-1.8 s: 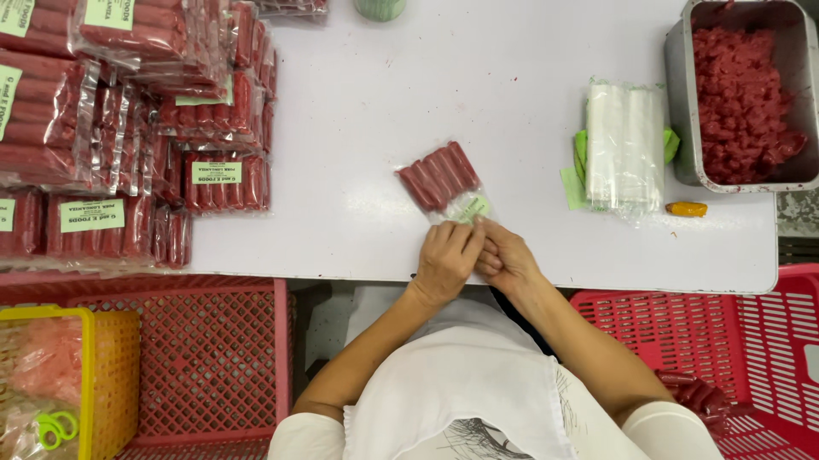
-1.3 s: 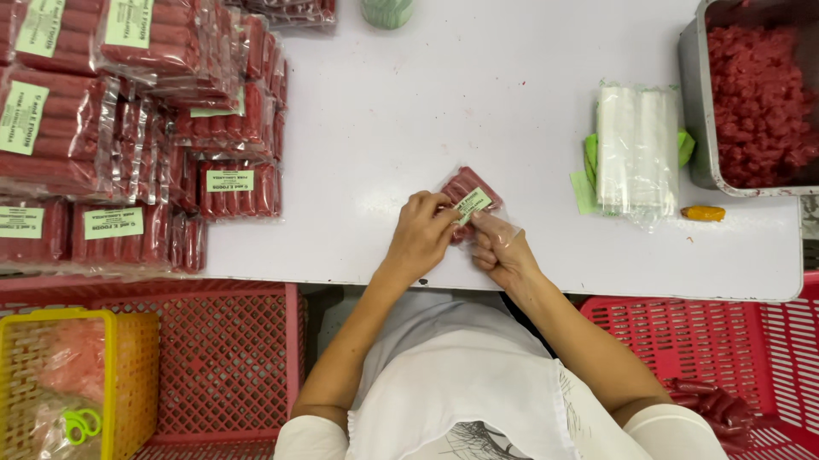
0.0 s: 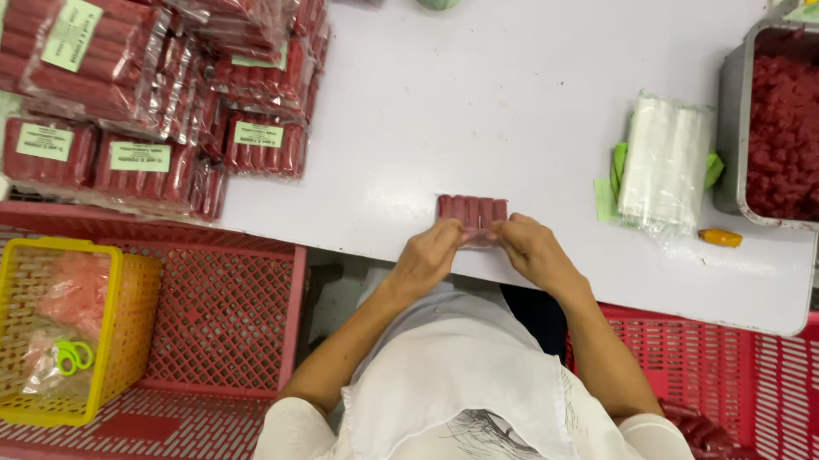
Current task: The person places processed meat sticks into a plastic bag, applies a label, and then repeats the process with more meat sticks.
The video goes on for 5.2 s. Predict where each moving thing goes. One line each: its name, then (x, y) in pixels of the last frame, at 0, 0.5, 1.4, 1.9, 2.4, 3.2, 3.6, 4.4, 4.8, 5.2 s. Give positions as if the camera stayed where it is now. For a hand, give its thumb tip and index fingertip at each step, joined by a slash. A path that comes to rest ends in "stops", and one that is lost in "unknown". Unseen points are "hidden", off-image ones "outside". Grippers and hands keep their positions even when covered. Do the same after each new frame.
labeled pack of red meat sticks: (472, 215) (461, 186) (349, 169) (258, 133) (258, 139) stops
clear plastic bag: hidden hidden hidden hidden hidden hidden (676, 277) (631, 237) (580, 207) (545, 198)
left hand: (461, 239)/(462, 241) (458, 166)/(452, 151) (320, 161)/(298, 130) (298, 149)/(271, 129) (576, 241)/(585, 237) (662, 226)/(680, 213) (652, 272)/(625, 261) (588, 247)/(575, 258) (533, 213)/(526, 223) (508, 197)/(491, 205)
right hand: (495, 237)/(493, 241) (476, 190)/(468, 175) (366, 186)/(373, 130) (412, 178)/(409, 165) (662, 229)/(664, 227) (684, 240)/(682, 239) (642, 285)/(660, 277) (661, 401)/(660, 401) (738, 431)/(758, 452) (678, 375)/(677, 386)

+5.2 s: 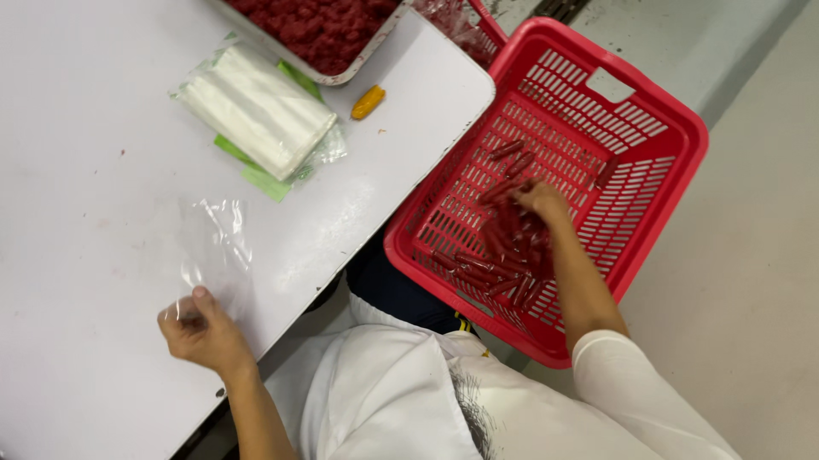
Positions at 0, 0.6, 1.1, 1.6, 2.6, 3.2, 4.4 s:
clear plastic bag: (215, 256) (106, 358) (136, 334) (136, 334) (124, 356) (147, 374) (51, 389)
handful of red meat sticks: hidden hidden hidden hidden hidden (464, 212) (161, 290)
left hand: (194, 290)/(195, 309) (158, 346)/(164, 339) outside (425, 385)/(438, 366) (231, 321)/(204, 311) (245, 364)/(225, 358) (133, 326)/(124, 315)
right hand: (508, 189)/(522, 192) (576, 185)/(591, 157) (551, 155)/(551, 163) (513, 168)/(510, 163) (433, 207)/(442, 207) (464, 206)/(474, 199) (167, 302)/(163, 274)

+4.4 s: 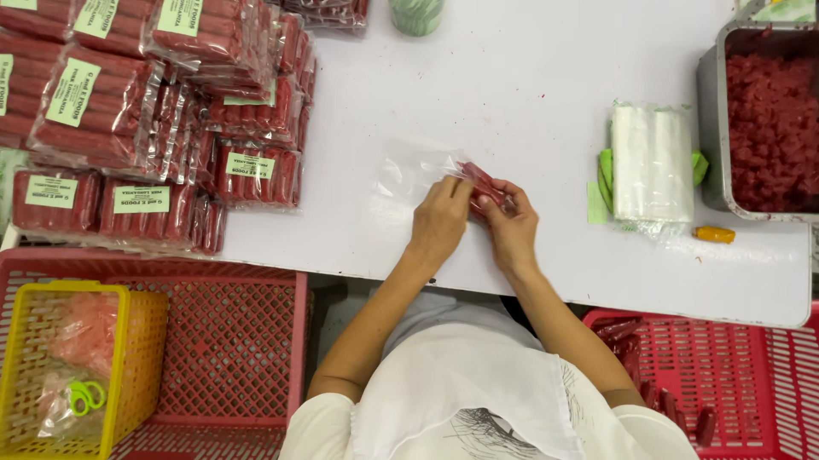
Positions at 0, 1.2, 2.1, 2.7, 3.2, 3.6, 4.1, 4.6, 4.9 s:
clear plastic bag: (425, 185) (485, 220) (482, 214) (486, 216) (496, 220) (500, 217) (485, 216) stops
handful of red meat sticks: (484, 188) (482, 224) (477, 213) stops
left hand: (465, 194)/(470, 183) (477, 217)/(481, 204) (475, 211)/(458, 198) (464, 210)/(459, 196) (458, 207)/(452, 209) (458, 202)/(451, 200) (447, 205)/(444, 202) stops
right hand: (481, 198)/(495, 181) (493, 242)/(492, 222) (497, 215)/(497, 197) (492, 223)/(501, 222) (698, 341)/(695, 347) (618, 326)/(640, 331) (613, 321)/(641, 333) (622, 322)/(631, 323) (610, 309)/(619, 310)

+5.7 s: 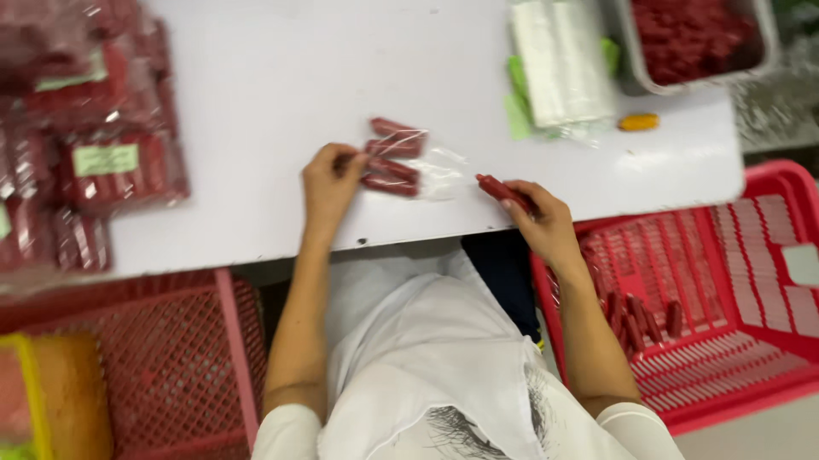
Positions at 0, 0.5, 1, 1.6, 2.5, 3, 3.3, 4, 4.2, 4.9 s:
clear plastic bag: (409, 162) (403, 150) (381, 155) (368, 163) (370, 161) (381, 148) (382, 155) stops
handful of red meat sticks: (393, 158) (391, 150) (362, 145) (360, 156) (361, 151) (371, 136) stops
single red meat stick: (503, 193) (423, 155) hidden hidden hidden hidden hidden hidden hidden hidden
light green paper label: hidden hidden hidden hidden hidden (517, 116) (522, 131) (474, 151) (463, 147) (488, 182)
left hand: (362, 156)/(356, 152) (380, 163)/(364, 140) (411, 182)/(385, 150) (387, 223)/(387, 217) (399, 191)/(386, 163) (406, 154)/(402, 143) (464, 194)/(480, 168) (471, 165)/(468, 137) (456, 188)/(468, 172) (472, 191)/(470, 171)
right hand: (503, 203)/(507, 183) (444, 160)/(438, 149) (442, 173)/(452, 144) (398, 163)/(385, 148) (420, 181)/(411, 152) (519, 137)/(522, 128) (520, 146)/(525, 142) (486, 174)/(484, 169) (486, 176)/(486, 171) (504, 196)/(503, 180)

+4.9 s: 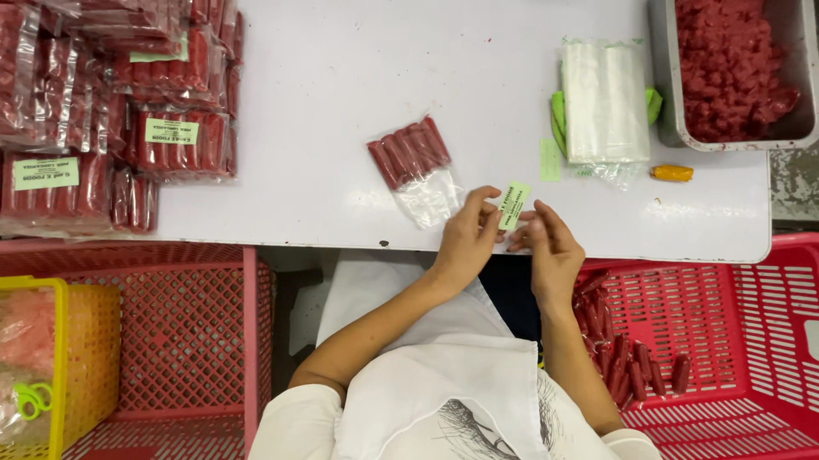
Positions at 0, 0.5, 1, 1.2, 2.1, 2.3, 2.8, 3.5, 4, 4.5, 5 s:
clear plastic bag: (416, 167) (414, 163) (434, 181) (441, 184) (431, 191) (408, 163) (387, 172) (270, 162) (171, 130) (182, 140) (182, 140)
handful of red meat sticks: (409, 152) (408, 151) (429, 178) (437, 182) (431, 197) (409, 167) (388, 174) (271, 161) (172, 130) (182, 140) (182, 140)
light green paper label: (513, 207) (446, 210) (439, 182) (443, 182) (431, 191) (409, 187) (351, 177) (259, 160) (159, 122) (172, 129) (172, 129)
left hand: (497, 213)/(498, 194) (431, 203)/(434, 202) (422, 195)/(419, 170) (437, 203)/(434, 184) (424, 155)/(413, 134) (394, 155)/(388, 155) (389, 152)/(379, 141) (251, 167)/(208, 138) (216, 140)/(178, 122) (324, 161)/(314, 147) (554, 177)/(569, 160)
right hand: (526, 223)/(528, 207) (451, 217)/(452, 232) (445, 191)/(453, 214) (458, 189)/(453, 199) (444, 154)/(454, 108) (431, 148)/(426, 134) (408, 177)/(398, 164) (307, 175)/(303, 114) (258, 156)/(233, 124) (551, 174)/(546, 154) (576, 179)/(577, 169)

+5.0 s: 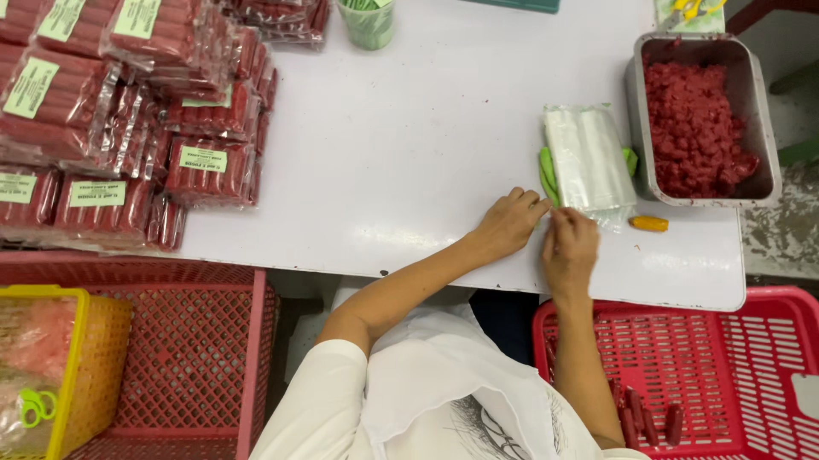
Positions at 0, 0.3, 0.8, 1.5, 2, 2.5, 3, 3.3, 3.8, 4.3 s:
clear plastic bag: hidden hidden (593, 154) (621, 267) (468, 221) (568, 273) (568, 285) (552, 270) (423, 193) (422, 187)
left hand: (536, 217)/(549, 202) (559, 214)/(567, 202) (575, 195)/(573, 192) (534, 242)/(540, 231) (470, 228)/(467, 224) (546, 275)/(539, 244) (563, 293)/(551, 284) (539, 268)/(534, 258) (438, 220)/(439, 218) (442, 211)/(441, 211)
right hand: (554, 219)/(554, 210) (592, 206)/(593, 195) (599, 206)/(601, 198) (698, 266)/(697, 267) (462, 244)/(469, 233) (580, 288)/(588, 268) (603, 307)/(629, 302) (576, 309)/(576, 307) (572, 338)/(596, 336) (577, 315)/(601, 314)

